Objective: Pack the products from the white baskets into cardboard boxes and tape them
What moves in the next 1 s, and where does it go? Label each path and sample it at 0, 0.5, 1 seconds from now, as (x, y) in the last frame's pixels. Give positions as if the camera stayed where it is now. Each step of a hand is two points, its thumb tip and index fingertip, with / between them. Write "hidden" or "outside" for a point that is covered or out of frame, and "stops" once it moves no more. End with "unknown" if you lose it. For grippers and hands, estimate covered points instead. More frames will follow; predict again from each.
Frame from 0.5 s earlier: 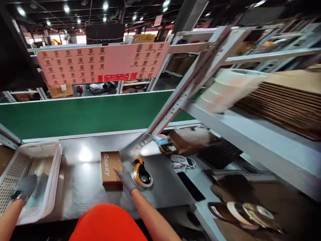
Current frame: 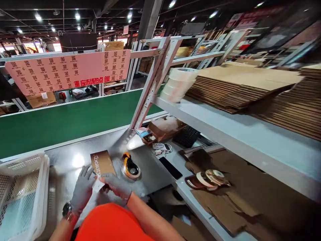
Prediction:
white shipping label: (97, 185) (96, 177) (93, 182)
left hand: (87, 181)/(98, 178) (102, 189)/(102, 193) (99, 194)/(100, 196)
right hand: (97, 175)/(101, 184) (99, 184)/(100, 192) (101, 194)/(99, 199)

